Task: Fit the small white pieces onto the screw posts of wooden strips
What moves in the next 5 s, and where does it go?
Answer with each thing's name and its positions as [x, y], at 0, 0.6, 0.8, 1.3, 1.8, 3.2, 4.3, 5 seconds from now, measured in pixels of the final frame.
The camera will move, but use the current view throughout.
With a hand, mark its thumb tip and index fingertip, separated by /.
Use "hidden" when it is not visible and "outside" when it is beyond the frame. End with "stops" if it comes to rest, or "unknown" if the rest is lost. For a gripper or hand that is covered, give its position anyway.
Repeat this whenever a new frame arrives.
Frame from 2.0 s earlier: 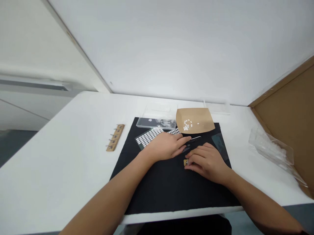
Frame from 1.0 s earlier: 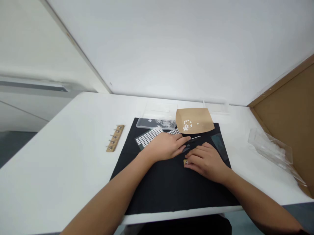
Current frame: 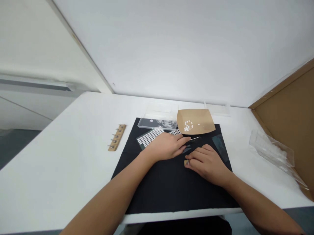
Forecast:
black nail file: [189, 140] [185, 128] [162, 109] [145, 103] [146, 102] [177, 117] [175, 119] [179, 120]
small clear nail tip: hidden hidden hidden hidden hidden [184, 124] [183, 129] [189, 120]
left hand: [184, 147]/[189, 139] [182, 133]/[184, 124] [162, 116]/[159, 104] [147, 109]/[140, 96] [148, 109]/[141, 94] [177, 128]/[180, 119] [179, 130]/[180, 128] [177, 128]/[179, 115]
right hand: [186, 163]/[191, 165] [187, 167]/[186, 161] [191, 158]/[187, 155] [174, 127]/[174, 128] [161, 126]/[158, 121] [183, 128]/[185, 123] [183, 130]/[185, 132] [190, 122]/[190, 124]

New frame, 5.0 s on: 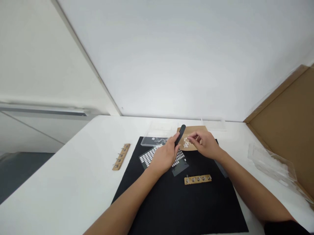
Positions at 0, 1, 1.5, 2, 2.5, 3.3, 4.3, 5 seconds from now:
black nail file: [179, 138] [183, 143] [183, 144] [183, 143] stops
left hand: [177, 145]/[179, 133] [184, 147]/[187, 139] [181, 149]/[185, 139] [182, 148]/[186, 143] [181, 146]/[186, 141] [182, 146]/[186, 140] [181, 146]/[186, 141] [180, 146]/[186, 144]
right hand: [189, 139]/[188, 141] [192, 135]/[193, 138] [192, 135]/[193, 137] [192, 135]/[192, 136] [189, 136]/[190, 138] [189, 132]/[190, 135] [189, 132]/[191, 136] [186, 137]/[188, 140]

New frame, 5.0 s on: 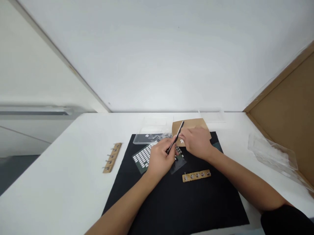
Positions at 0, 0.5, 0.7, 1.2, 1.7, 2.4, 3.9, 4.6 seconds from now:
black nail file: [176, 138] [175, 137] [174, 136] [175, 137] [180, 137] [194, 152] [196, 156] [196, 154]
small clear nail tip: [180, 135] [179, 135] [180, 128] [179, 129] [187, 132] [194, 164] hidden hidden
left hand: [175, 143]/[181, 140] [174, 142]/[180, 140] [174, 142]/[180, 137] [175, 143]/[180, 136] [175, 143]/[181, 136] [190, 162]/[195, 169] [195, 169]/[199, 171] [195, 169]/[198, 170]
right hand: [181, 132]/[184, 134] [180, 132]/[183, 135] [181, 129]/[185, 132] [181, 130]/[185, 133] [188, 131]/[190, 133] [198, 165]/[205, 172] [196, 174]/[197, 176] [192, 173]/[198, 162]

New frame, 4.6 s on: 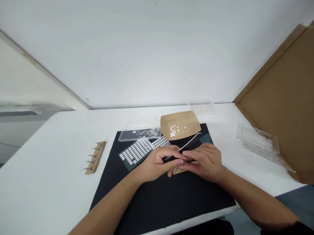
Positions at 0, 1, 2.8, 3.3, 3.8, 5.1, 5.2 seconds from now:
black nail file: [183, 147] [175, 138] [171, 136] [136, 117] hidden [118, 114] [121, 114]
left hand: [182, 161]/[186, 163] [175, 148]/[176, 152] [172, 145]/[173, 148] [138, 126]/[131, 120] unknown
right hand: [179, 166]/[185, 155] [177, 182]/[184, 164] [177, 169]/[181, 167] [180, 159]/[182, 158] [160, 133]/[161, 133] [144, 131]/[142, 131] [144, 130]/[142, 129]

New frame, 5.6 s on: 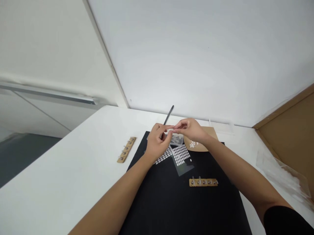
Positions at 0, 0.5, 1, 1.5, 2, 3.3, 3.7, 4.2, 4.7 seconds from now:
black nail file: [166, 119] [167, 121] [167, 121] [170, 123] [172, 124] [172, 123] [169, 120] [165, 121] [180, 126]
small clear nail tip: [173, 129] [175, 129] [174, 129] [177, 132] [179, 134] [179, 133] [181, 131] [185, 130] [186, 134]
left hand: [171, 130]/[174, 127] [174, 130]/[173, 127] [174, 130]/[174, 128] [176, 135]/[178, 131] [177, 136]/[180, 132] [177, 136]/[180, 134] [175, 132]/[175, 132] [169, 130]/[171, 128] [182, 137]/[187, 132]
right hand: [172, 131]/[173, 131] [174, 132]/[174, 131] [174, 132]/[173, 129] [176, 134]/[173, 136] [179, 137]/[175, 133] [182, 135]/[176, 134] [179, 130]/[180, 134] [186, 131]/[185, 132] [187, 135]/[186, 139]

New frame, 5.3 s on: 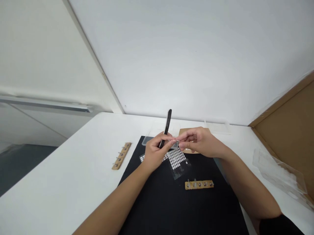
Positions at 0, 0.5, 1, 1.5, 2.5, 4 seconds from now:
black nail file: [166, 129] [168, 130] [170, 131] [175, 134] [186, 142] [185, 142]
small clear nail tip: [176, 140] [177, 141] [178, 141] [181, 142] [194, 137] [191, 136]
left hand: [175, 141]/[175, 140] [176, 142]/[175, 142] [177, 143]/[178, 143] [181, 145]/[182, 145] [186, 148]/[186, 145] [184, 148]/[187, 145]
right hand: [177, 146]/[175, 142] [177, 145]/[177, 145] [178, 144]/[181, 145] [182, 142]/[182, 144] [195, 139]/[195, 142] [192, 138]/[193, 142]

